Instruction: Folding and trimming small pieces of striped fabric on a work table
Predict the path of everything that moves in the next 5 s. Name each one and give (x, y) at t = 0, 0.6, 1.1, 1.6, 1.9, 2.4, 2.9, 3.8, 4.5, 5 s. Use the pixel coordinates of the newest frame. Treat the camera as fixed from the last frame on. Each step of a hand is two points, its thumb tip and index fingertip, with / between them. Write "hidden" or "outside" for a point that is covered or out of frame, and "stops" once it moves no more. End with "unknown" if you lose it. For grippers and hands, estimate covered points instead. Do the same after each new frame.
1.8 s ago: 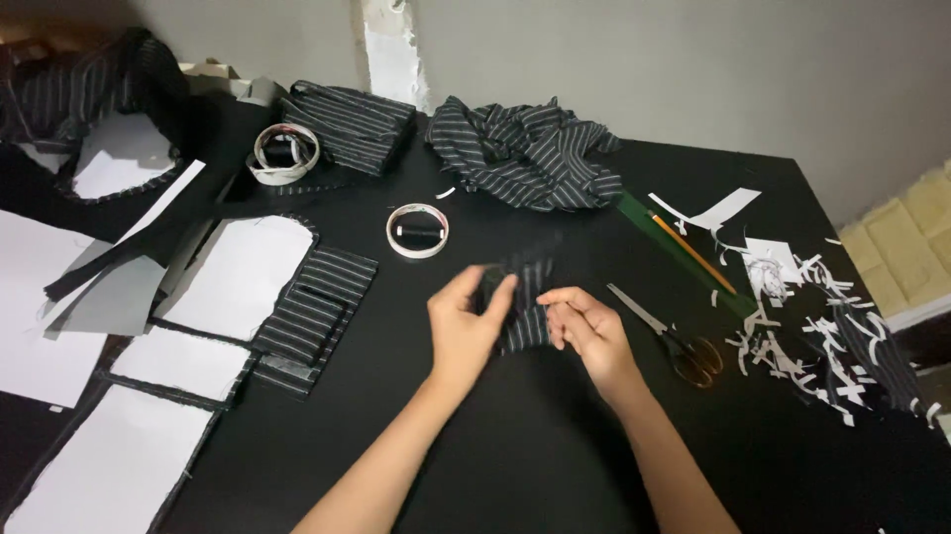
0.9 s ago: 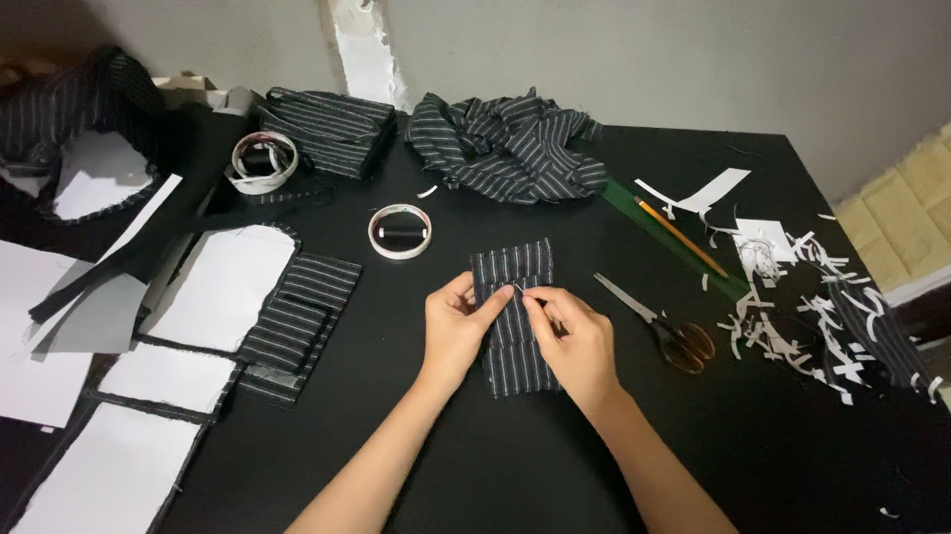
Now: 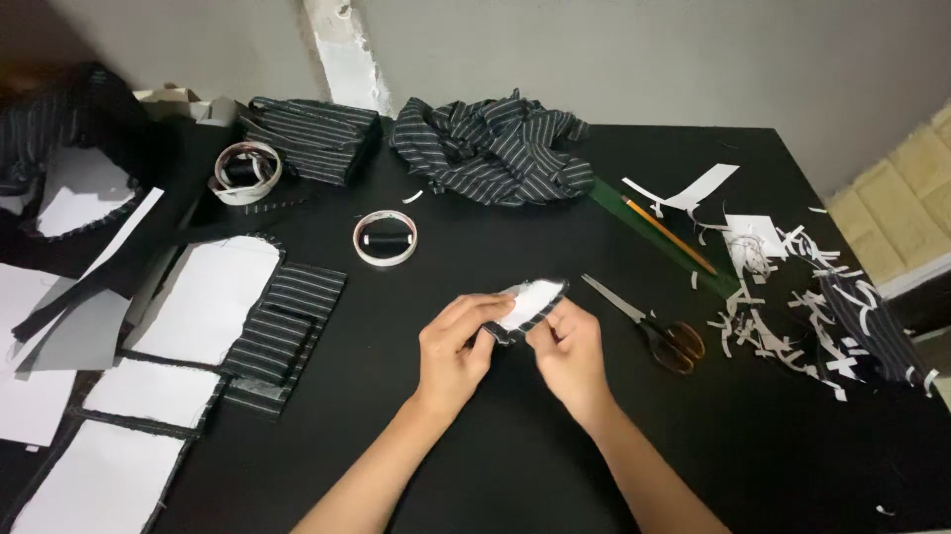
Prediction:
rectangular pinstriped fabric piece with white backing: (525, 311) (516, 306) (516, 341) (496, 344) (492, 332) (512, 342) (513, 345) (514, 350) (513, 367) (515, 365)
left hand: (497, 315)/(513, 314) (497, 309)/(508, 305) (501, 313)/(497, 303) (494, 303)/(494, 299) (481, 295)/(483, 291) (495, 301)/(496, 304) (500, 301)/(504, 300) (503, 303)/(507, 302) (509, 316)/(513, 311) (511, 312)/(518, 302)
right hand: (529, 309)/(516, 320) (512, 316)/(508, 333) (547, 293)/(530, 301) (699, 256)/(693, 267) (736, 259)/(731, 266) (517, 308)/(521, 297) (522, 305)/(522, 290) (519, 309)/(519, 298) (530, 309)/(532, 317) (523, 305)/(521, 310)

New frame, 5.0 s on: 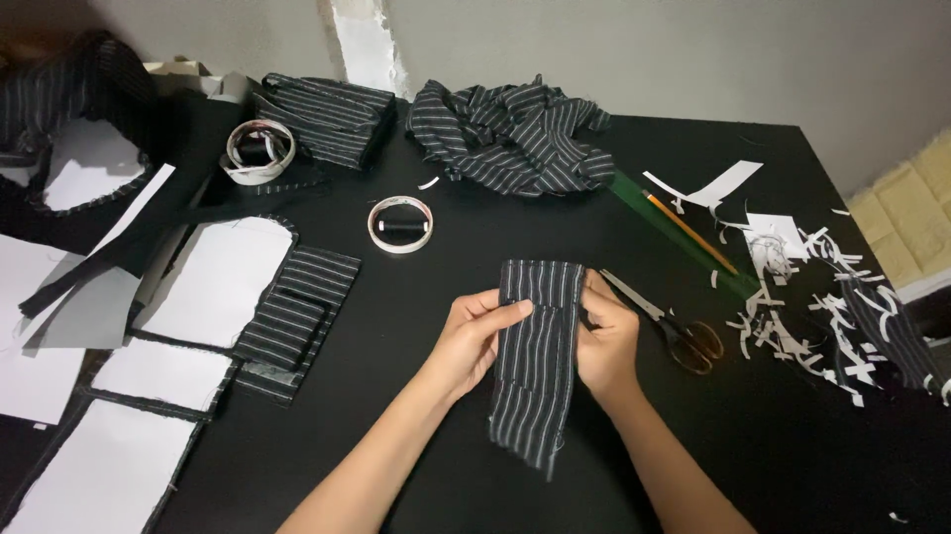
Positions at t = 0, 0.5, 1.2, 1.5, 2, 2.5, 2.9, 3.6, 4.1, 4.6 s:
rectangular pinstriped fabric piece with white backing: (535, 360) (535, 350) (542, 354) (540, 349) (541, 350) (536, 334) (546, 330) (453, 279) (526, 317) (525, 316)
left hand: (533, 306)/(539, 296) (530, 301)/(534, 295) (536, 309)/(541, 299) (531, 304)/(536, 297) (534, 305)/(537, 296) (520, 293)/(518, 295) (525, 298)/(531, 303) (428, 257)/(425, 270) (518, 293)/(515, 286) (518, 296)/(514, 287)
right hand: (546, 299)/(543, 304) (529, 302)/(533, 293) (550, 296)/(550, 301) (539, 308)/(544, 302) (545, 305)/(550, 304) (537, 298)/(535, 285) (547, 292)/(545, 291) (764, 251)/(759, 254) (532, 299)/(531, 295) (538, 302)/(532, 293)

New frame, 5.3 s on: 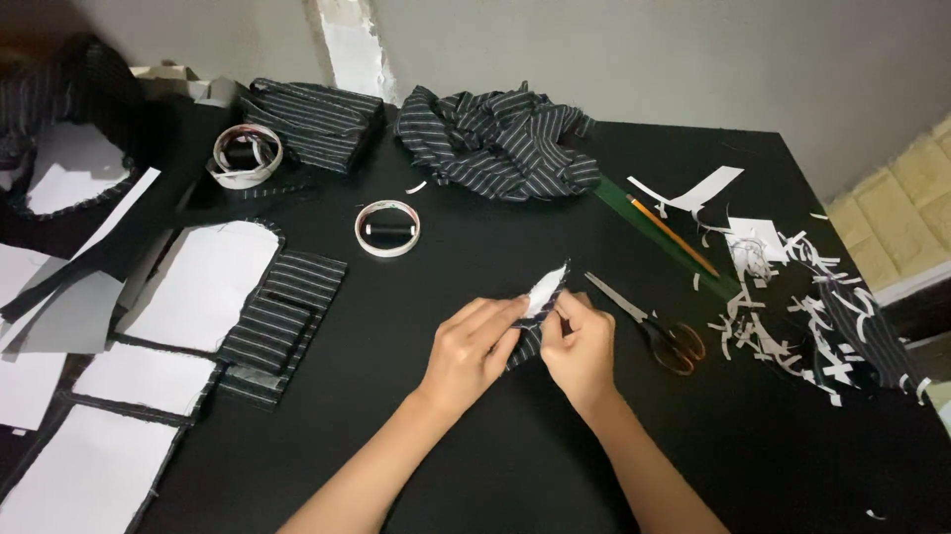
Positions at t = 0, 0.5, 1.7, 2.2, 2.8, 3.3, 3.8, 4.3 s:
rectangular pinstriped fabric piece with white backing: (536, 310) (520, 295) (515, 281) (490, 266) (546, 344) (494, 318) (506, 339) (499, 348)
left hand: (519, 319)/(532, 309) (505, 308)/(526, 296) (494, 294)/(500, 283) (467, 274)/(467, 274) (530, 312)/(529, 297) (486, 274)/(486, 270) (485, 286)/(493, 291) (495, 301)/(502, 299)
right hand: (559, 311)/(547, 310) (535, 318)/(536, 326) (523, 303)/(521, 312) (567, 273)/(548, 254) (554, 301)/(550, 300) (758, 272)/(757, 283) (559, 279)/(557, 275) (542, 288)/(542, 266)

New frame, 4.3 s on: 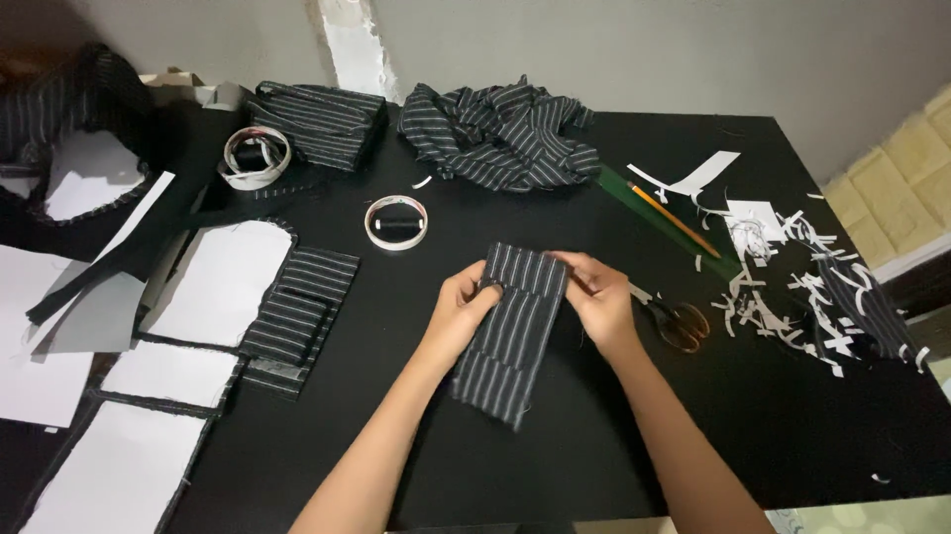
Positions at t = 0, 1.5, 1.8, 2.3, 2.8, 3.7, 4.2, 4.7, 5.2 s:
rectangular pinstriped fabric piece with white backing: (511, 332) (491, 336) (492, 338) (495, 329) (521, 331) (527, 337) (535, 322) (537, 323) (525, 312)
left hand: (505, 287)/(512, 285) (504, 293)/(492, 298) (504, 291)/(496, 297) (500, 285)/(517, 288) (524, 278)/(524, 286) (512, 286)/(516, 290) (512, 283)/(517, 288) (510, 293)/(511, 288) (500, 281)/(499, 276)
right hand: (550, 273)/(549, 252) (524, 297)/(514, 288) (525, 297)/(515, 288) (527, 294)/(520, 291) (552, 278)/(549, 293) (540, 286)/(539, 293) (529, 288)/(534, 291) (531, 298)/(540, 296) (578, 255)/(579, 240)

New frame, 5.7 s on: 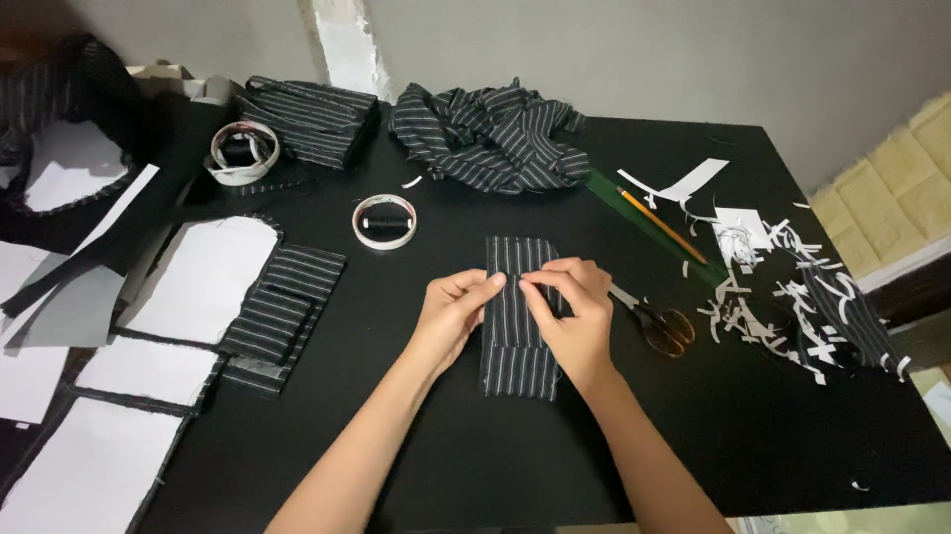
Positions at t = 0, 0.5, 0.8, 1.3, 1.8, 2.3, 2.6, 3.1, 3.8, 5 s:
rectangular pinstriped fabric piece with white backing: (520, 317) (477, 278) (493, 281) (512, 305) (514, 305) (536, 290) (519, 288) (524, 299) (525, 329) (510, 330)
left hand: (501, 284)/(502, 289) (452, 261)/(438, 275) (471, 262)/(464, 269) (494, 287)/(490, 280) (498, 286)/(497, 276) (515, 299)/(528, 281) (501, 282)/(506, 266) (483, 286)/(481, 267) (502, 298)/(491, 301) (502, 284)/(507, 280)
right hand: (523, 281)/(526, 280) (687, 258)/(673, 263) (689, 254)/(686, 248) (511, 292)/(509, 287) (517, 292)/(513, 289) (543, 296)/(528, 287) (526, 286)/(519, 299) (587, 256)/(563, 264) (662, 242)/(660, 245) (527, 292)/(527, 285)

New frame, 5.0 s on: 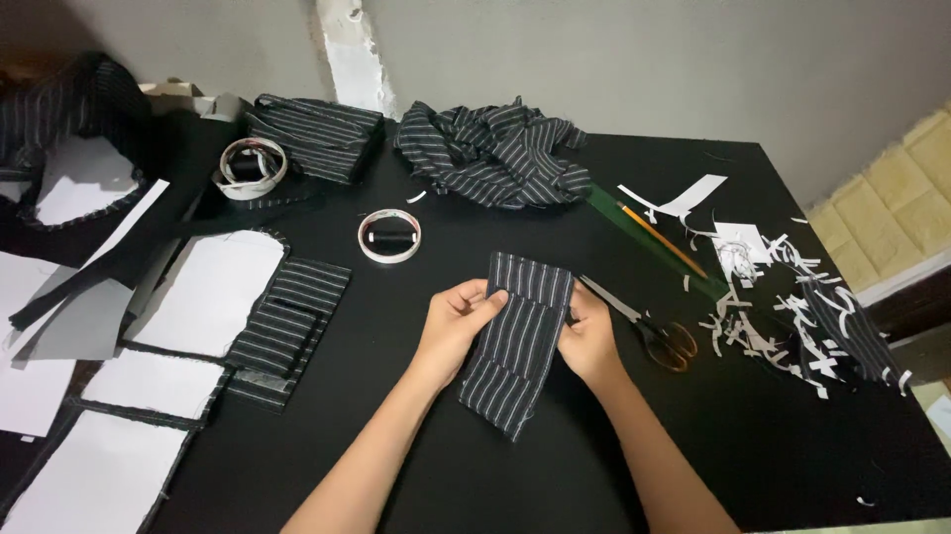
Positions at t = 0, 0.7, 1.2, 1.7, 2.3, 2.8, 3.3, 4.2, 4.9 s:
left hand: (508, 297)/(512, 294) (514, 302)/(517, 310) (509, 304)/(513, 312) (522, 314)/(526, 318) (510, 302)/(510, 310) (510, 303)/(506, 311) (508, 300)/(504, 307) (502, 290)/(503, 285) (521, 306)/(525, 294)
right hand: (532, 306)/(532, 298) (536, 300)/(538, 307) (542, 298)/(542, 306) (550, 298)/(544, 323) (539, 301)/(540, 316) (546, 289)/(547, 297) (520, 304)/(519, 302) (522, 306)/(519, 299) (532, 305)/(528, 305)

